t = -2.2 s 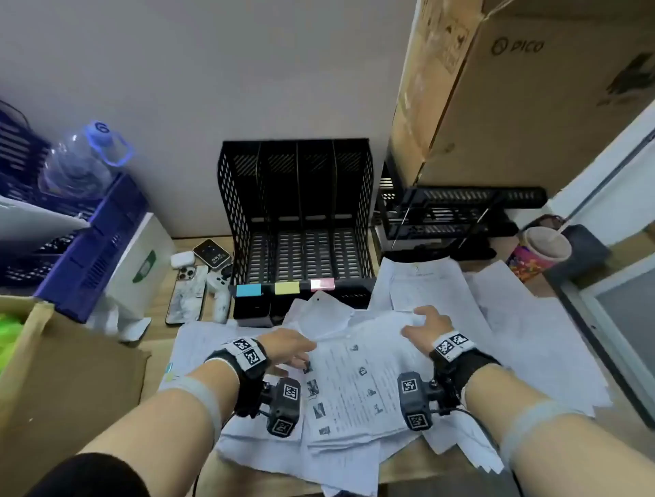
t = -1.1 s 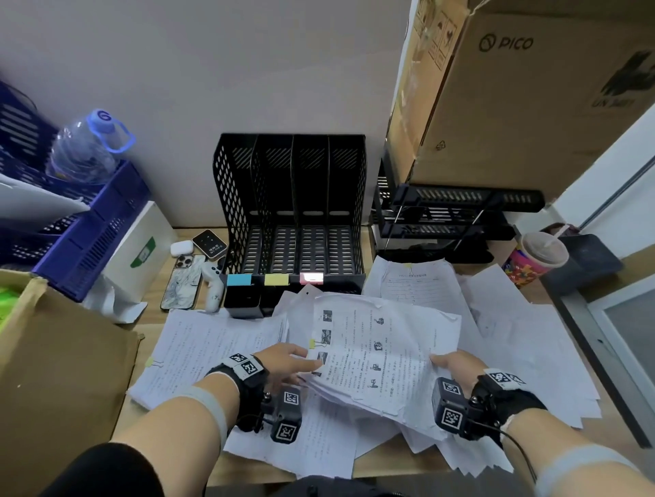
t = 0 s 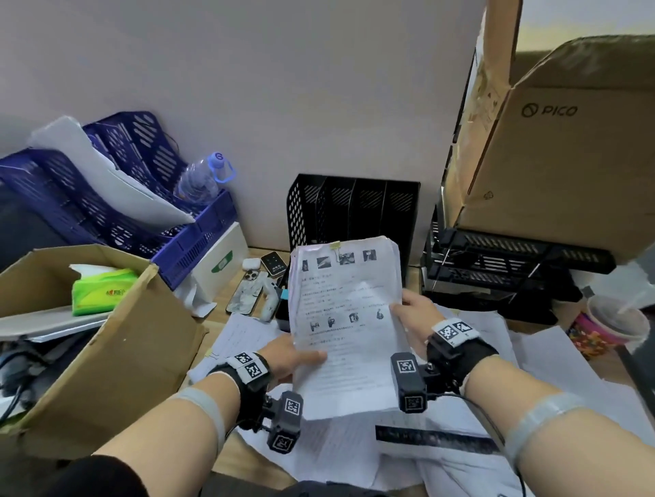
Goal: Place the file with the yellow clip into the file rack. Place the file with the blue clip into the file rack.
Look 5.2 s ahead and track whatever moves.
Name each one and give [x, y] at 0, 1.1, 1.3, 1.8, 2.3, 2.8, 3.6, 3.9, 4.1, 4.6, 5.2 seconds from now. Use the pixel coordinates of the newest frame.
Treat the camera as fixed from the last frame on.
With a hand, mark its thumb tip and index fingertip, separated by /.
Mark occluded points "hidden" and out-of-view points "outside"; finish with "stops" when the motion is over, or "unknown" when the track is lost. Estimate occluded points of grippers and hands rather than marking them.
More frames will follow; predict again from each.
yellow-clipped file with pictures: [346, 326] [325, 255] [332, 251] [332, 251] [332, 251] [332, 251] [332, 251] [332, 251] [332, 238] [324, 220] [333, 250]
yellow-clipped text file: [237, 341] [237, 341] [237, 341] [246, 350] [252, 365] [326, 376] [390, 254] [390, 234] [377, 230] [345, 212] [342, 254]
left hand: [328, 359]/[328, 347] [316, 277]/[317, 273] [263, 304]/[265, 302] [211, 371]/[207, 364] [207, 352]/[215, 344] [293, 337]/[288, 336] [366, 282]/[365, 286] [349, 279]/[357, 252] [343, 278]/[343, 260] [313, 242]/[312, 237] [308, 252]/[302, 224]
right hand: [391, 312]/[379, 303] [319, 245]/[315, 248] [309, 302]/[311, 310] [323, 359]/[312, 360] [317, 356]/[336, 331] [364, 346]/[361, 342] [356, 302]/[369, 267] [384, 264]/[384, 244] [375, 257]/[375, 241] [334, 233]/[338, 233] [322, 288]/[318, 301]

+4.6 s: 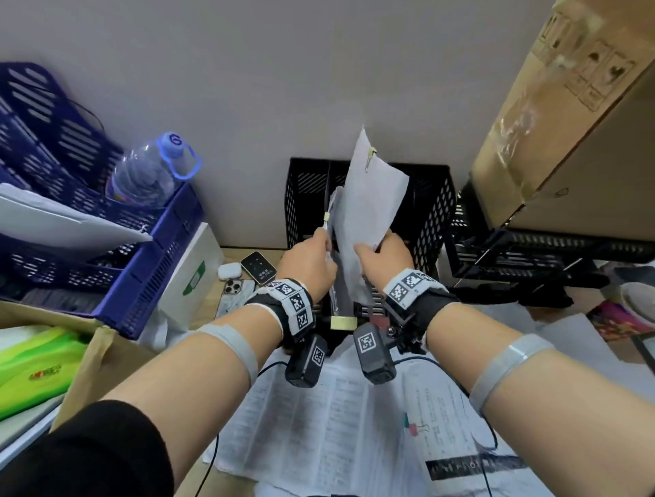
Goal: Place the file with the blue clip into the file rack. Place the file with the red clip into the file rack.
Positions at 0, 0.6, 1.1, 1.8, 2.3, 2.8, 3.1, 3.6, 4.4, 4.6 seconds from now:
yellow-clipped file with pictures: [333, 220] [345, 254] stops
yellow-clipped text file: [366, 213] [357, 259] stops
blue-clipped file with dense print: [302, 430] [302, 430] [301, 418] [345, 433] [371, 400] [281, 276] [280, 262] [315, 205] [302, 250] [305, 250]
left hand: [329, 257]/[326, 249] [326, 273]/[315, 236] [234, 421]/[217, 402] [299, 395]/[300, 393] [339, 386]/[333, 371] [268, 337]/[267, 335] [251, 314]/[271, 287] [288, 284]/[279, 254] [295, 282]/[296, 305] [330, 327]/[334, 353]
right hand: [362, 247]/[362, 244] [348, 316]/[345, 332] [364, 390]/[357, 391] [385, 415]/[383, 385] [423, 374]/[412, 367] [339, 280]/[352, 255] [298, 182]/[295, 220] [330, 227]/[314, 202] [333, 286]/[324, 286] [392, 339]/[383, 339]

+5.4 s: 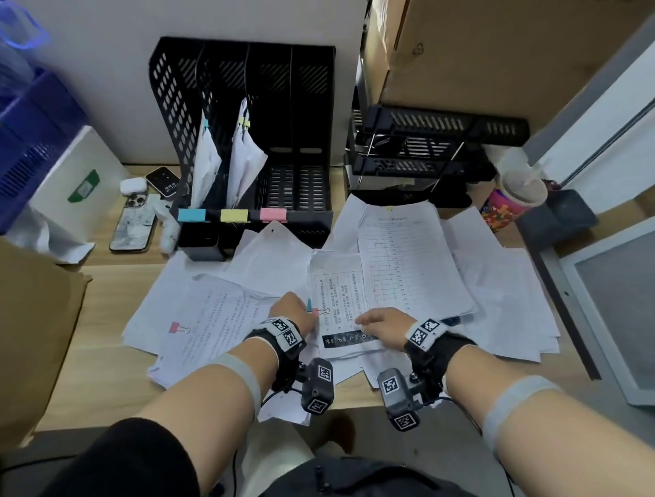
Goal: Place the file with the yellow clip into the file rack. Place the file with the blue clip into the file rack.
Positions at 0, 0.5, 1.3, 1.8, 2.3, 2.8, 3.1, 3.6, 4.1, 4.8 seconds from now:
yellow-clipped file with pictures: [242, 164] [242, 164] [242, 164] [242, 164] [242, 164] [229, 112] [225, 106] [239, 150] stops
yellow-clipped text file: [252, 164] [252, 164] [252, 164] [252, 164] [252, 164] [237, 111] [231, 105] [251, 157] stops
red-clipped file with black stripe: [343, 302] [341, 294] [298, 314] [278, 185] [304, 141] [282, 90] [275, 109] [282, 145] stops
left hand: [315, 312]/[304, 310] [308, 311]/[312, 301] [226, 273]/[227, 269] [246, 188]/[256, 182] [249, 171]/[260, 132] [236, 152]/[227, 139] [232, 149]/[221, 140] [243, 150]/[241, 146] [338, 256]/[340, 253] [359, 274]/[369, 270]
right hand: [363, 327]/[356, 322] [375, 320]/[367, 317] [327, 271]/[320, 270] [235, 251]/[280, 221] [299, 138]/[300, 125] [275, 107]/[284, 117] [275, 138]/[274, 150] [284, 194]/[273, 200] [392, 283]/[392, 280] [438, 283]/[454, 271]

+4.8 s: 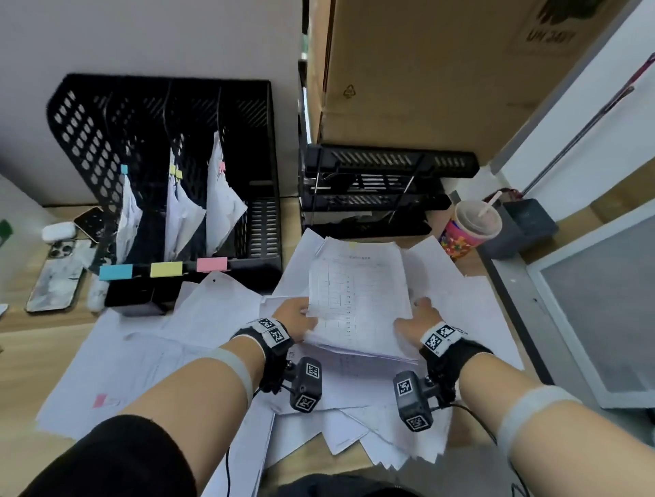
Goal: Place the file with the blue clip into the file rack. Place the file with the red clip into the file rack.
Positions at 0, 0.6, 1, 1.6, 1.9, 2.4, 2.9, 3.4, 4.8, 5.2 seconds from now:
yellow-clipped file with pictures: [177, 215] [177, 215] [177, 215] [177, 215] [177, 215] [135, 153] [137, 158] [169, 196] stops
yellow-clipped text file: [189, 217] [189, 217] [189, 217] [189, 217] [189, 217] [164, 187] [138, 156] [177, 201] stops
yellow-clipped file with printed table: [358, 297] [258, 356] [194, 360] [202, 248] [236, 177] [159, 154] [154, 162] [188, 203] stops
blue-clipped file with title page: [353, 379] [353, 379] [353, 379] [353, 379] [353, 379] [353, 379] [353, 379] [353, 379] [269, 349] [249, 372]
left hand: [313, 322]/[324, 316] [218, 337]/[217, 337] [151, 332]/[157, 328] [158, 278]/[167, 261] [173, 233]/[194, 189] [123, 204]/[120, 188] [126, 207]/[126, 191] [157, 256]/[144, 225] [193, 348]/[189, 335] [164, 363]/[168, 356]
right hand: [398, 325]/[415, 308] [306, 315]/[304, 323] [241, 318]/[258, 306] [184, 289]/[210, 258] [205, 218]/[204, 227] [144, 178]/[152, 172] [161, 189]/[162, 209] [203, 298]/[193, 309] [287, 307]/[279, 319] [281, 329]/[276, 331]

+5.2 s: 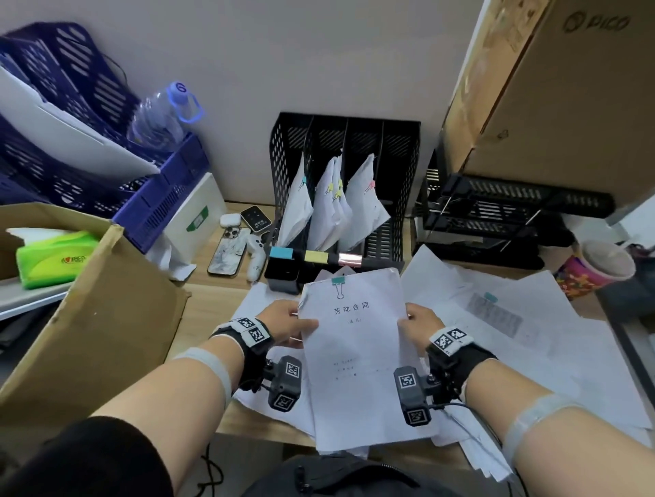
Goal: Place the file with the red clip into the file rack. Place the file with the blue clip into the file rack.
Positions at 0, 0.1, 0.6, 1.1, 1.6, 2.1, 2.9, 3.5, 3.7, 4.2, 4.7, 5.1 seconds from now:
blue-clipped file with dense print: [296, 208] [296, 208] [296, 208] [296, 208] [283, 178] [278, 181] [288, 186] [294, 201] stops
blue-clipped file with title page: [360, 357] [359, 356] [343, 266] [357, 153] [307, 171] [292, 157] [293, 192] [302, 204] stops
red-clipped text file: [281, 405] [281, 405] [281, 405] [281, 405] [281, 405] [281, 405] [281, 405] [263, 334] [273, 347] [281, 352] [334, 350] [342, 336]
left hand: [316, 324]/[316, 322] [315, 323]/[315, 321] [337, 278]/[340, 276] [307, 233]/[317, 206] [276, 214]/[272, 200] [261, 198]/[267, 198] [274, 217]/[263, 184] [261, 348]/[246, 337] [260, 357]/[255, 351] [262, 324]/[264, 326] [298, 308]/[299, 304] [317, 298]/[321, 298]
right hand: [405, 321]/[398, 323] [399, 318]/[400, 310] [326, 311]/[343, 278] [351, 192]/[352, 166] [305, 192]/[306, 178] [303, 170]/[300, 181] [283, 231]/[282, 241] [316, 341]/[320, 332] [319, 345]/[322, 332] [330, 332]/[334, 303] [388, 320]/[388, 332] [382, 315]/[398, 310]

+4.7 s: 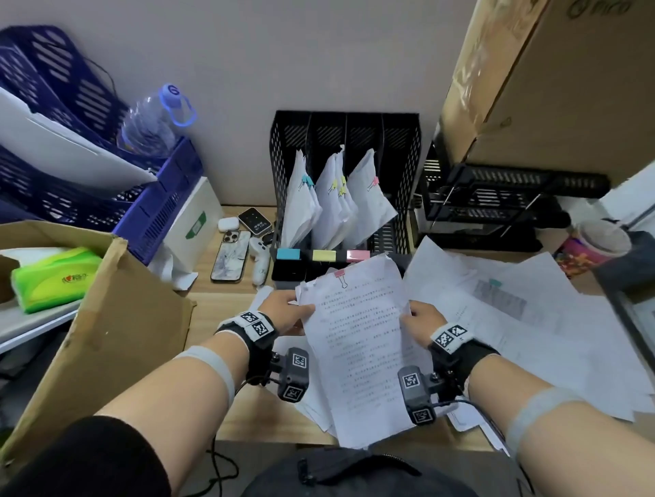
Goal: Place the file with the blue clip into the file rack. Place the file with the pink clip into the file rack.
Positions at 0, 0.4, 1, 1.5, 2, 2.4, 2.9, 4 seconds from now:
red-clipped file with black stripe: [369, 202] [369, 202] [369, 202] [369, 202] [353, 164] [347, 160] [359, 193] [359, 193]
red-clipped text file: [363, 348] [369, 333] [424, 230] [442, 194] [394, 161] [375, 167] [367, 200] [367, 200]
pink-clipped text file: [458, 342] [458, 342] [458, 342] [458, 342] [458, 342] [458, 342] [458, 342] [494, 351]
left hand: [314, 308]/[313, 305] [333, 297]/[335, 297] [397, 253]/[399, 233] [383, 222]/[396, 194] [361, 189]/[345, 186] [360, 196]/[350, 189] [362, 208]/[355, 193] [441, 351]/[426, 342]
right hand: [402, 313]/[403, 325] [398, 308]/[413, 302] [408, 266]/[411, 235] [446, 218]/[437, 201] [405, 176]/[394, 171] [381, 188]/[380, 207] [373, 224]/[362, 218] [520, 380]/[519, 370]

